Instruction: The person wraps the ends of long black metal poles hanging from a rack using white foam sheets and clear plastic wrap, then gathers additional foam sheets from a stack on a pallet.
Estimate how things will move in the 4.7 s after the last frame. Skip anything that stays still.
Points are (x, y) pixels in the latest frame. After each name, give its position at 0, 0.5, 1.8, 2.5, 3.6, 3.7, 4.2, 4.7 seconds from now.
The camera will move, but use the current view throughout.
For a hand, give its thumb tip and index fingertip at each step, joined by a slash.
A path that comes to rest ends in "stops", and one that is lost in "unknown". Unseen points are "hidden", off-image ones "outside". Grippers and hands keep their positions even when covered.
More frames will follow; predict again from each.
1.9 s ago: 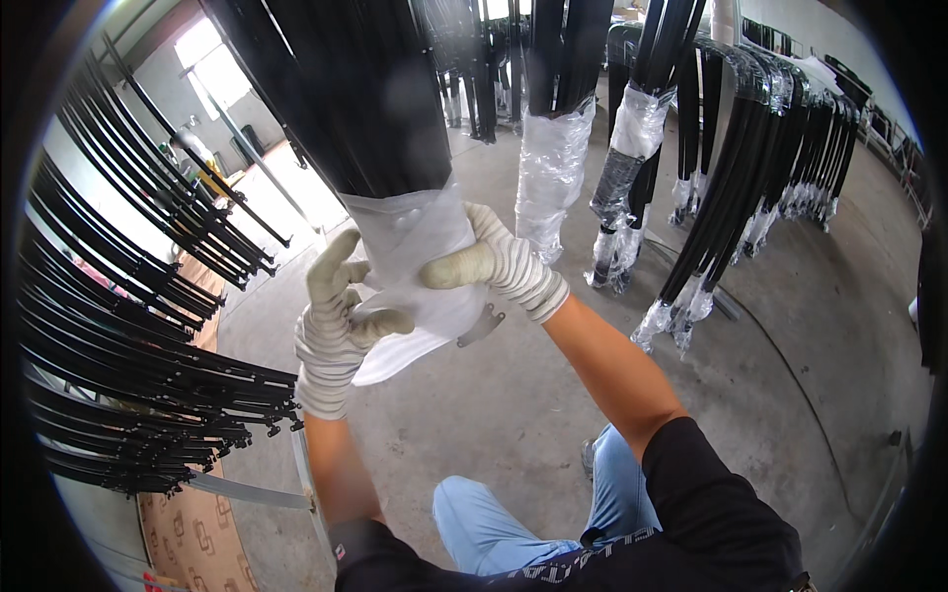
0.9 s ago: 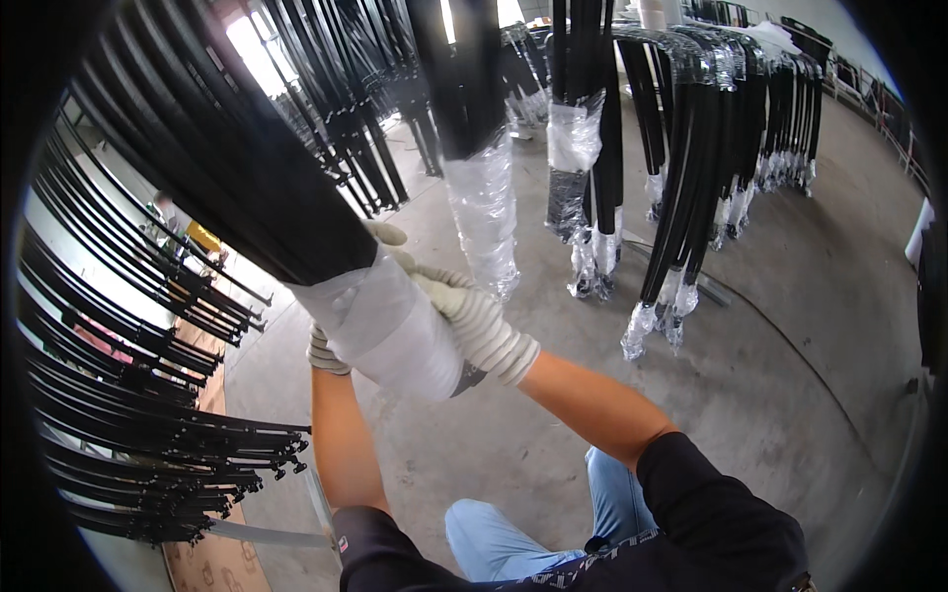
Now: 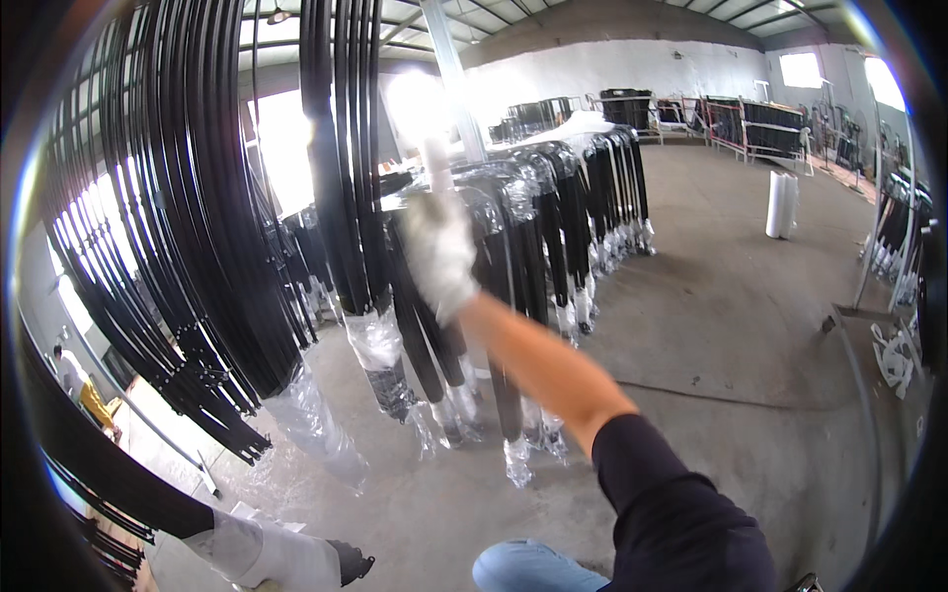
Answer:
roll of clear plastic wrap: (437, 185) (499, 145) (169, 469) (195, 441) (259, 430) (268, 433) (266, 445) (232, 484)
white foam sheet: (267, 554) (303, 533) (276, 471) (286, 475) (281, 484) (282, 484) (273, 488) (270, 491)
bundle of black metal poles: (96, 459) (130, 421) (205, 377) (202, 369) (170, 324) (170, 326) (162, 329) (156, 330)
left hand: (261, 487)/(243, 465) (286, 546)/(253, 514) (194, 475)/(194, 477) (191, 485)/(203, 486) (180, 493)/(192, 492) (181, 498)/(193, 494) (173, 503)/(184, 498) (194, 499)/(193, 490)
right hand: (411, 206)/(419, 182) (485, 146)/(489, 122) (175, 472)/(154, 441) (218, 437)/(201, 426) (261, 375)/(242, 382) (267, 398)/(252, 375) (244, 417)/(251, 384) (230, 490)/(230, 393)

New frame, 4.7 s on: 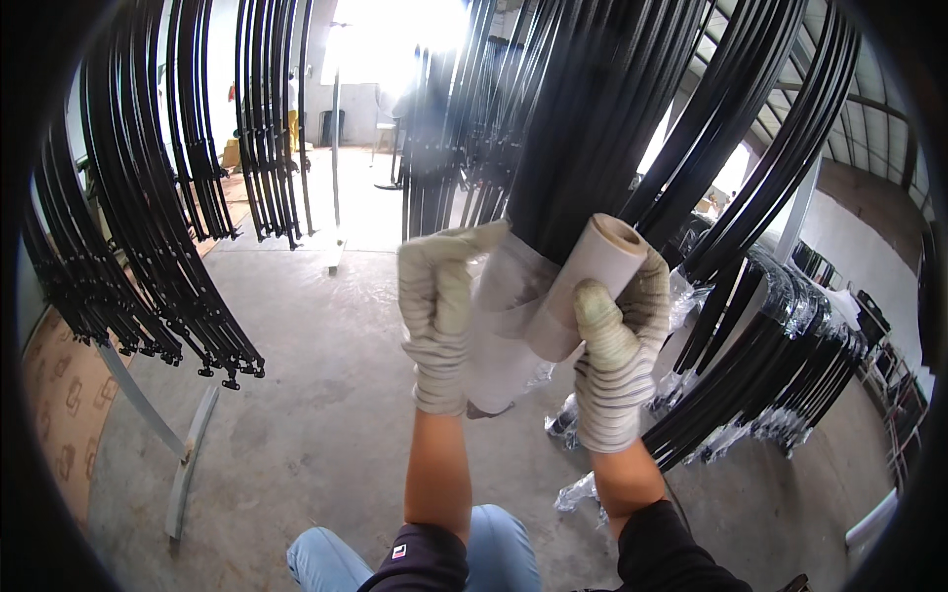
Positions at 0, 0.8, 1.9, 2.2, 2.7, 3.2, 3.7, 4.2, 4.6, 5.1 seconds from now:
roll of clear plastic wrap: (584, 287) (486, 278) (460, 277) (407, 269) (389, 281) (566, 299) (590, 316) (599, 394) (524, 426) (414, 416)
white foam sheet: (507, 323) (532, 340) (512, 316) (499, 323) (492, 334) (505, 350) (505, 350) (493, 350) (461, 341) (443, 343)
bundle of black metal poles: (592, 126) (581, 126) (551, 153) (549, 165) (541, 172) (531, 152) (531, 152) (514, 162) (485, 181) (441, 160)
left hand: (461, 255)/(468, 249) (510, 307)/(467, 222) (450, 269)/(454, 223) (484, 303)/(411, 217) (424, 298)/(406, 257) (492, 268)/(478, 238) (483, 313)/(487, 240) (524, 334)/(468, 251) (494, 414)/(449, 377) (468, 423)/(419, 384)
right hand: (589, 289)/(623, 231) (567, 259)/(514, 206) (460, 356)/(581, 292) (460, 350)/(579, 289) (457, 362)/(580, 289) (562, 299)/(609, 263) (558, 307)/(569, 290) (611, 414)/(594, 349) (496, 464)/(529, 386) (448, 303)/(441, 253)

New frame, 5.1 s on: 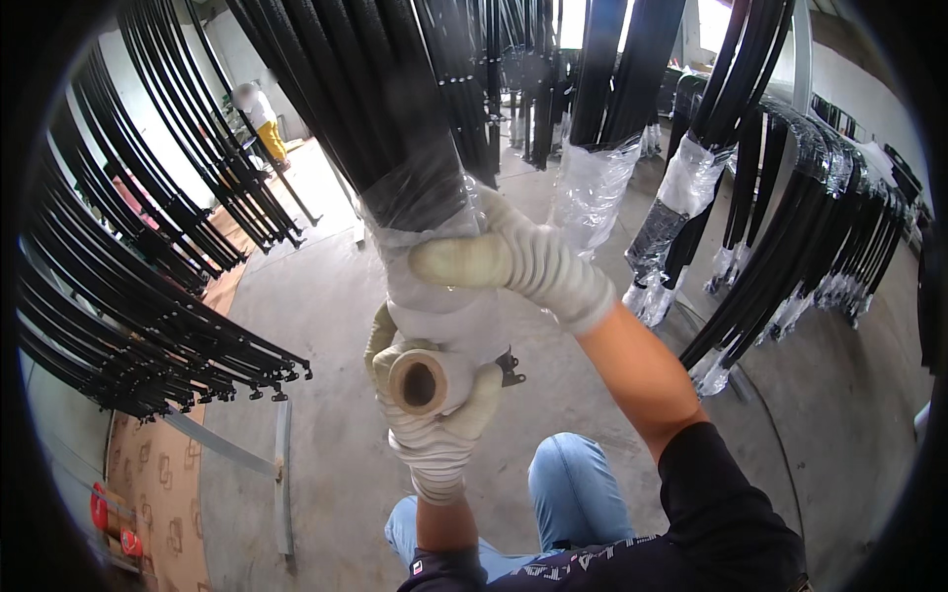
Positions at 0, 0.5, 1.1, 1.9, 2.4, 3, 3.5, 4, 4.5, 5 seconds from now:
roll of clear plastic wrap: (430, 380) (402, 417) (370, 437) (560, 223) (589, 266) (657, 326) (511, 468) (418, 403) (502, 352) (585, 296)
white foam sheet: (441, 293) (451, 296) (520, 272) (524, 278) (524, 278) (526, 304) (450, 293) (474, 287) (506, 283) (497, 267)
bundle of black metal poles: (363, 111) (400, 126) (502, 100) (432, 68) (432, 68) (448, 76) (377, 125) (451, 140) (514, 123) (460, 110)
left hand: (489, 371)/(424, 346) (477, 395)/(408, 382) (440, 469)/(397, 386) (491, 217)/(487, 195) (423, 261)/(444, 194) (473, 302)/(513, 223) (504, 385)/(441, 344) (473, 402)/(450, 359) (444, 318)/(438, 282) (483, 282)/(480, 255)
right hand: (417, 255)/(402, 202) (437, 244)/(419, 205) (528, 204)/(489, 165) (568, 248)/(597, 169) (557, 269)/(571, 214) (659, 338)/(633, 291) (498, 489)/(504, 418) (507, 422)/(500, 385) (542, 354)/(536, 297) (559, 306)/(584, 256)

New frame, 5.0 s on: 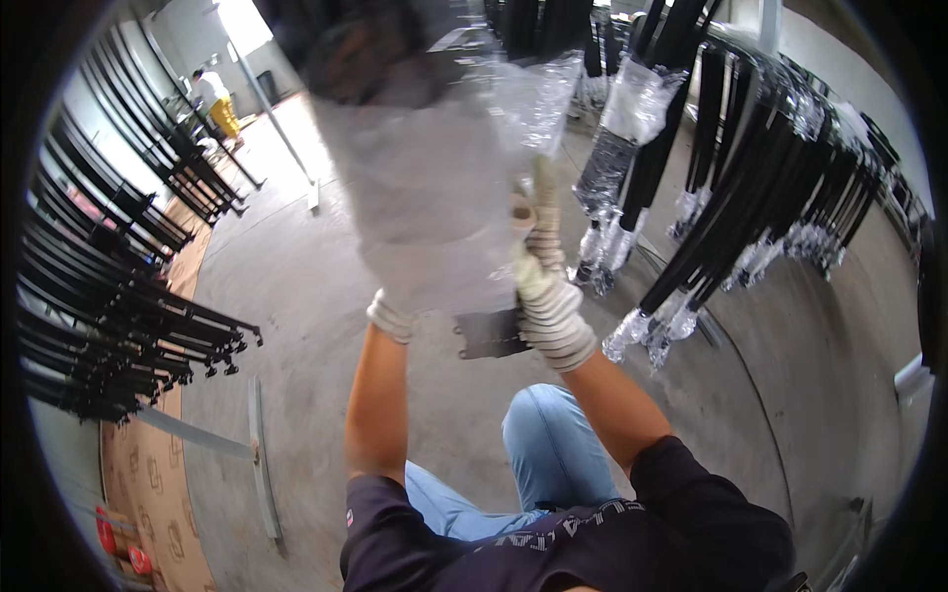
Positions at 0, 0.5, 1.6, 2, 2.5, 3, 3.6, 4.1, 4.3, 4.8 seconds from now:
roll of clear plastic wrap: (521, 229) (514, 258) (400, 404) (351, 371) (465, 366) (578, 355) (577, 355) (508, 380) (467, 412) (418, 409)
white foam sheet: (427, 207) (366, 232) (340, 229) (402, 210) (471, 194) (459, 193) (379, 211) (382, 202) (344, 215) (439, 224)
bundle of black metal poles: (378, 52) (300, 42) (249, 77) (376, 78) (460, 33) (436, 35) (310, 18) (328, 28) (283, 38) outside
left hand: (411, 223)/(409, 197) (373, 280)/(369, 249) (429, 408)/(413, 363) (360, 369)/(348, 339) (462, 299)/(454, 287) (491, 329)/(483, 307) (487, 345)/(443, 328) (499, 372)/(483, 340) (519, 418)/(487, 365) (464, 394)/(420, 375)
right hand: (491, 240)/(517, 186) (494, 302)/(484, 239) (497, 314)/(487, 267) (438, 312)/(415, 287) (542, 280)/(547, 247) (561, 376)/(575, 324) (562, 363)/(582, 318) (508, 416)/(526, 329) (512, 431)/(510, 346) (450, 334)/(444, 308)

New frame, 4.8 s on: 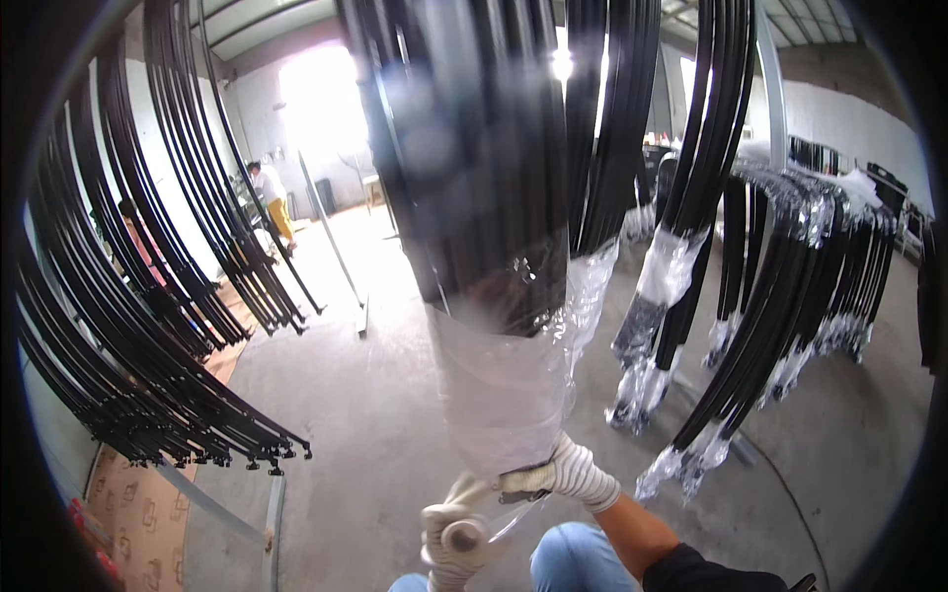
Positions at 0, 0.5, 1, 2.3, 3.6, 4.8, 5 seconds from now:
roll of clear plastic wrap: (464, 537) hidden hidden (602, 483) (512, 587) (535, 420) (531, 420)
white foam sheet: (501, 388) (508, 371) (522, 359) (509, 394) (382, 407) (390, 395) (384, 398)
bundle of black metal poles: (474, 163) (491, 162) (553, 477) (551, 471) (506, 508) (512, 488) (501, 493)
left hand: (507, 529)/(469, 510) (541, 441)/(530, 424) (557, 468)/(546, 438) (631, 550)/(583, 474) (534, 572)/(480, 558) (489, 545)/(487, 522) (452, 515)/(485, 504)
right hand: (503, 480)/(499, 457) (504, 467)/(525, 423) (573, 444)/(560, 427) (605, 487)/(598, 457) (479, 462)/(459, 448) (510, 429)/(531, 405) (503, 438)/(526, 405)

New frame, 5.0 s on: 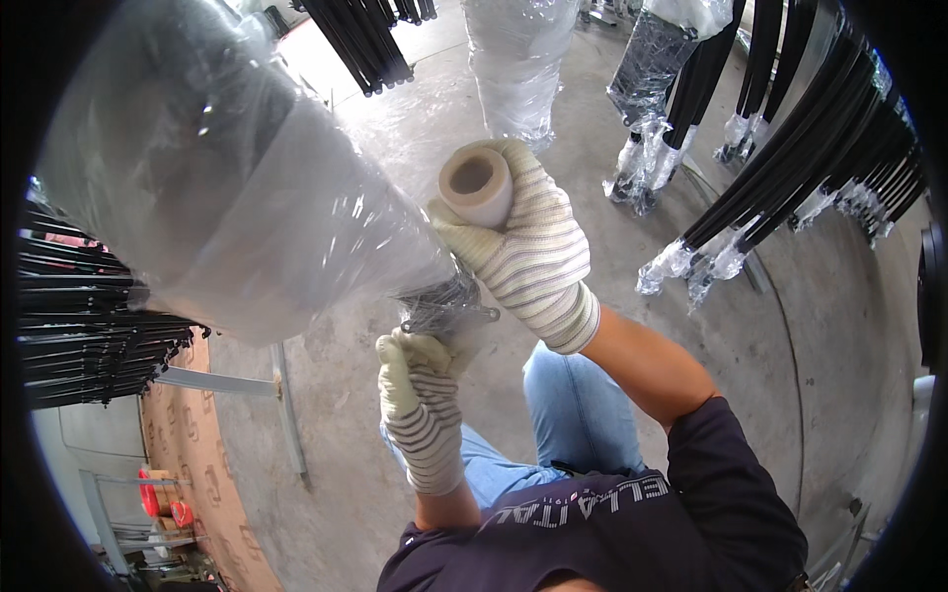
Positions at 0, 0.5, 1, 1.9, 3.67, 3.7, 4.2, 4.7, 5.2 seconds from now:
roll of clear plastic wrap: (476, 186) (471, 197) (561, 356) (526, 399) (518, 362) (516, 368) (422, 437) (489, 400) (397, 462)
white foam sheet: (237, 207) (244, 254) (207, 295) (208, 210) (445, 71) (445, 72) (358, 131) (423, 108) (409, 112)
bundle of black metal poles: (441, 306) (443, 308) (454, 314) (500, 270) hidden hidden outside hidden outside
left hand: (380, 347)/(429, 320) (352, 301)/(421, 250) (384, 311)/(434, 269) (453, 293)/(451, 209) (471, 253)/(454, 224) (480, 254)/(451, 227) (436, 310)/(432, 279) (487, 283)/(407, 251) (443, 264)/(437, 221)
right hand: (432, 220)/(466, 164) (450, 238)/(458, 151) (542, 388)/(544, 298) (521, 425)/(525, 321) (549, 388)/(513, 277) (545, 396)/(508, 282) (422, 480)/(375, 405) (532, 442)/(508, 273) (389, 470)/(328, 408)

